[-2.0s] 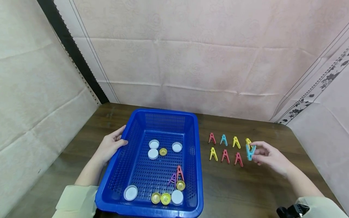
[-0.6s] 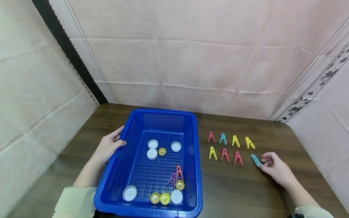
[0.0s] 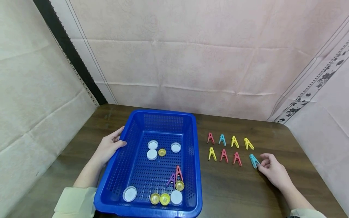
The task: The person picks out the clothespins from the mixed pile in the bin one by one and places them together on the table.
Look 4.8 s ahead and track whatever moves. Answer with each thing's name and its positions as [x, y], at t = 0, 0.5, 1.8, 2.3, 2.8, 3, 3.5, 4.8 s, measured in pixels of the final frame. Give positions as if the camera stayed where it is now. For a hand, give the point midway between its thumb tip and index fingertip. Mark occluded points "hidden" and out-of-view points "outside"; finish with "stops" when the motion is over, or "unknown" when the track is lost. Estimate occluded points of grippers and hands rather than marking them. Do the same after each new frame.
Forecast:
right hand: [259, 161] [262, 161] [262, 159] [239, 141] [201, 137] [192, 137] [172, 146] [160, 178]

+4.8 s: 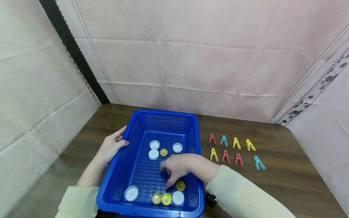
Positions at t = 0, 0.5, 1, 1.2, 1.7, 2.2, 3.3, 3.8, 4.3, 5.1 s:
red clothespin: hidden [158, 167] [159, 167] [159, 167] [160, 170] [161, 173] [166, 160] [181, 154] [199, 156] [217, 170]
right hand: [161, 178] [157, 169] [160, 167] [159, 167] [160, 169] [160, 174] [165, 160] [180, 154] [198, 157] [217, 171]

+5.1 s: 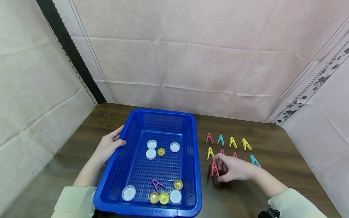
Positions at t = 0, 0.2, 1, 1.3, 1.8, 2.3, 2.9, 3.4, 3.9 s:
right hand: [214, 170] [214, 173] [211, 173] [211, 167] [200, 155] [195, 152] [165, 161] [153, 166] [151, 174]

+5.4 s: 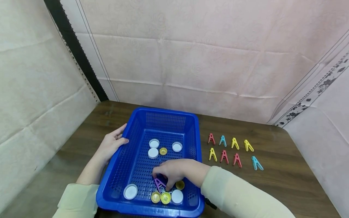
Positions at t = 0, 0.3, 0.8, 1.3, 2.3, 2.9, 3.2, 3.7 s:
purple clothespin: [159, 183] [158, 180] [163, 168] [183, 159] [224, 161] [229, 173] [226, 175] [226, 175]
right hand: [159, 185] [157, 181] [162, 168] [183, 160] [223, 163] [229, 173] [226, 175] [225, 176]

